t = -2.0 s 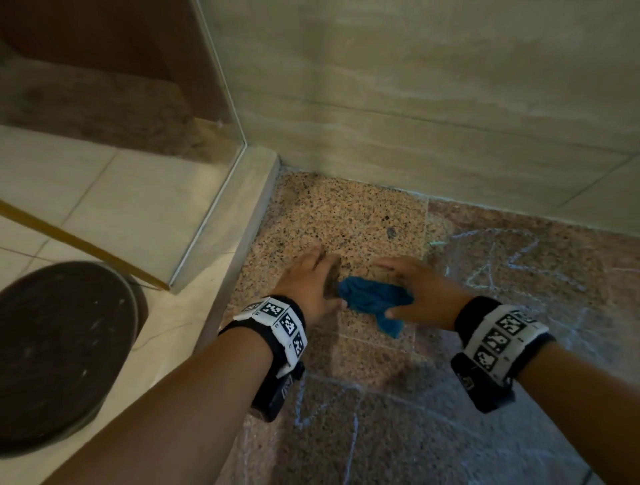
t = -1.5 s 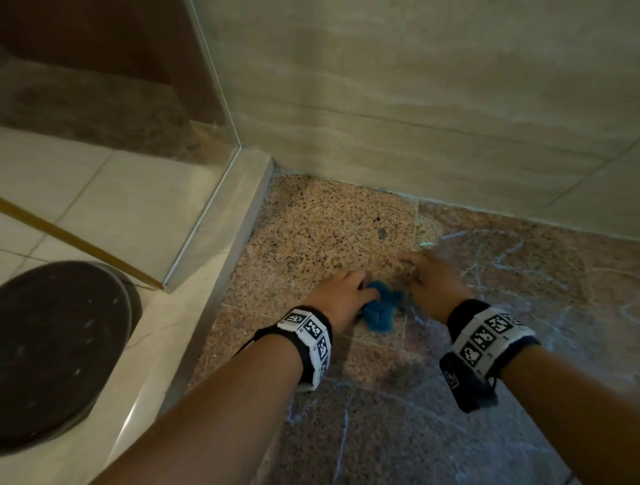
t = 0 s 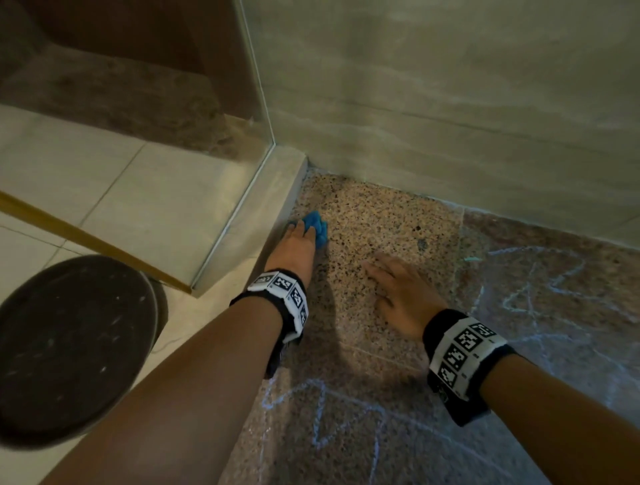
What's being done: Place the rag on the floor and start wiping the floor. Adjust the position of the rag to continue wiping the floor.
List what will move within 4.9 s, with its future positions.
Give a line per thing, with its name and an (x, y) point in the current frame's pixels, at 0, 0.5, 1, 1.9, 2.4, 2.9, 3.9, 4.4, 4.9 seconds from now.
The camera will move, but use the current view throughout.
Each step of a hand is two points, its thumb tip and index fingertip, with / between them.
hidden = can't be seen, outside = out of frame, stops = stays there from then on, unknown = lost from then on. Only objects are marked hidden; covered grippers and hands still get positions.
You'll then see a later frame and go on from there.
blue rag: (315, 228) (330, 244) (419, 296) (442, 303) (453, 292) (506, 255) (465, 226) (435, 210) (430, 209)
left hand: (297, 247)/(311, 218) (312, 264)/(328, 234) (400, 309)/(417, 286) (439, 303)/(429, 265) (452, 261)/(447, 253) (442, 279)/(435, 228) (423, 318)/(422, 238) stops
right hand: (375, 290)/(364, 257) (403, 291)/(377, 268) (442, 291)/(419, 269) (468, 277)/(477, 276) (442, 314)/(448, 257) (508, 265)/(518, 238) (465, 241)/(462, 220) (449, 224)/(439, 204) (437, 229)/(436, 200)

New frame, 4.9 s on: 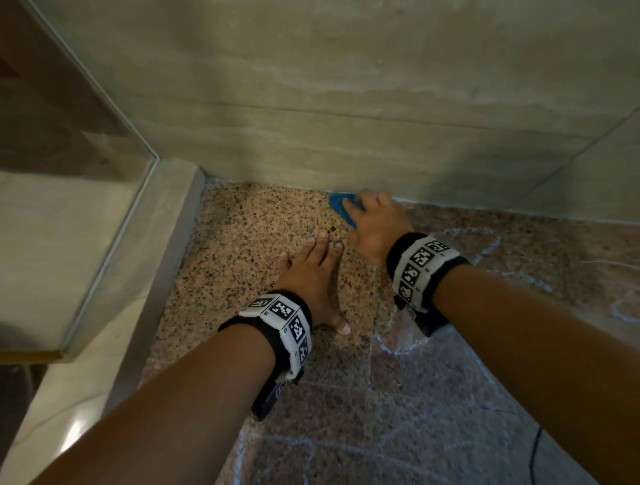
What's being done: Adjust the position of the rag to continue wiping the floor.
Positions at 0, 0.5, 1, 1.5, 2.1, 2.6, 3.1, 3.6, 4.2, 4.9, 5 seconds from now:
blue rag: (343, 206) (425, 208) (411, 206) (354, 201) (388, 249) (381, 259) (398, 199) (386, 203) (469, 210) (453, 208) (480, 212)
right hand: (352, 227)/(348, 195) (445, 229)/(437, 204) (431, 223)/(418, 198) (365, 207)/(361, 186) (393, 264)/(382, 262) (395, 271)/(390, 256) (414, 217)/(399, 191) (414, 219)/(391, 193) (490, 234)/(472, 206) (477, 230)/(456, 205) (504, 238)/(482, 210)

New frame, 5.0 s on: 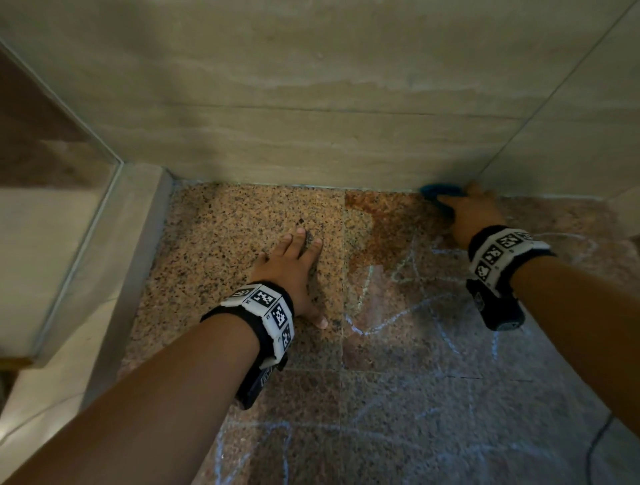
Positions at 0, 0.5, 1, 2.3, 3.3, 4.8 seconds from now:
blue rag: (440, 196) (368, 239) (363, 238) (357, 250) (354, 281) (391, 268)
left hand: (326, 323)/(318, 237) (325, 322)/(318, 237) (325, 322)/(317, 237) (323, 319)/(318, 236) (328, 342)/(324, 255) (375, 316)/(356, 246)
right hand: (463, 218)/(442, 194) (379, 254)/(356, 224) (371, 240)/(357, 222) (372, 251)/(362, 240) (359, 285)/(356, 270) (401, 262)/(389, 249)

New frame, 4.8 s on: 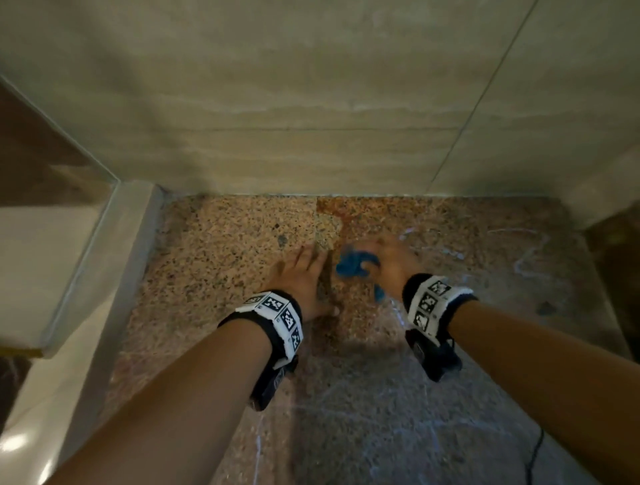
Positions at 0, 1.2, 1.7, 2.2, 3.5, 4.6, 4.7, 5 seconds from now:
blue rag: (356, 265) (366, 251) (374, 272) (387, 249) (391, 272) (397, 275) (413, 267) (389, 282)
left hand: (340, 308)/(324, 247) (339, 323)/(322, 249) (339, 322)/(322, 248) (339, 322)/(322, 248) (339, 324)/(323, 249) (346, 344)/(334, 262) stops
right hand: (364, 259)/(354, 248) (377, 248)/(362, 243) (367, 273)/(370, 262) (393, 247)/(384, 231) (391, 277)/(385, 261) (400, 276)/(386, 263) (416, 267)/(405, 249) (393, 286)/(377, 276)

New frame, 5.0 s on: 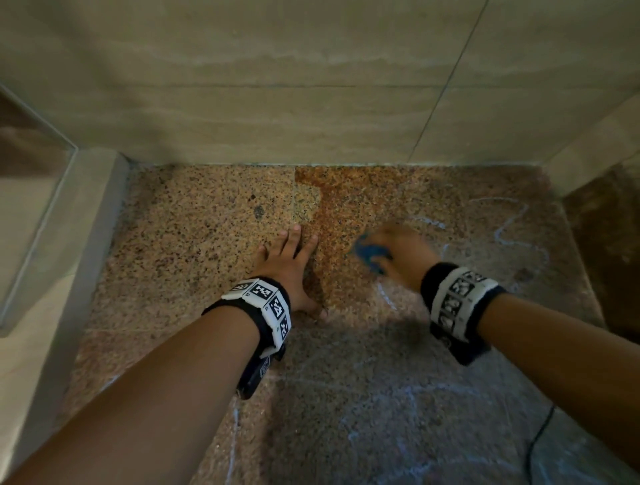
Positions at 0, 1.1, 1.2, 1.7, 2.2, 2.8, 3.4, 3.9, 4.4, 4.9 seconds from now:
blue rag: (370, 253) (338, 300) (343, 300) (358, 295) (374, 265) (380, 277) (393, 252) (380, 271) (377, 293) (403, 266)
left hand: (326, 315)/(314, 234) (322, 316)/(314, 235) (322, 312)/(315, 234) (348, 320)/(340, 233) stops
right hand: (373, 257)/(358, 247) (343, 307)/(325, 289) (349, 301)/(328, 287) (369, 306)/(350, 284) (372, 279)/(363, 259) (389, 283)/(372, 271) (400, 258)/(386, 244) (390, 282)/(374, 270) (391, 297)/(373, 288) (411, 269)/(395, 255)

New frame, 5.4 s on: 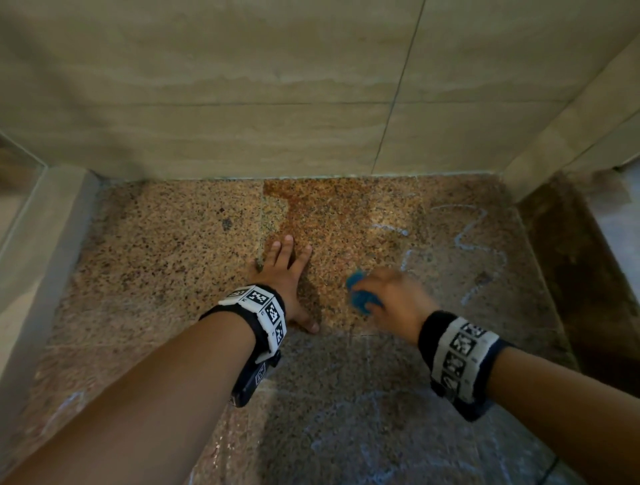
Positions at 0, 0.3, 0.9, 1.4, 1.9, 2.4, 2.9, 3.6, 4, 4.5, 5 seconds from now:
blue rag: (361, 293) (384, 274) (353, 290) (378, 254) (370, 256) (358, 238) (380, 215) (336, 256) (354, 266) (376, 279) (405, 266)
left hand: (317, 330)/(307, 246) (317, 330)/(307, 246) (317, 330)/(307, 245) (318, 330)/(307, 246) (334, 305)/(318, 227) (336, 314)/(323, 235) (335, 313)/(323, 235) (336, 312)/(324, 234) (335, 313)/(324, 235) (343, 320)/(335, 238) (340, 328)/(336, 251)
right hand: (368, 300)/(348, 281) (390, 281)/(380, 263) (360, 297)/(349, 277) (382, 259)/(377, 239) (376, 257)/(368, 257) (372, 238)/(369, 239) (382, 218)/(364, 209) (345, 257)/(332, 265) unknown

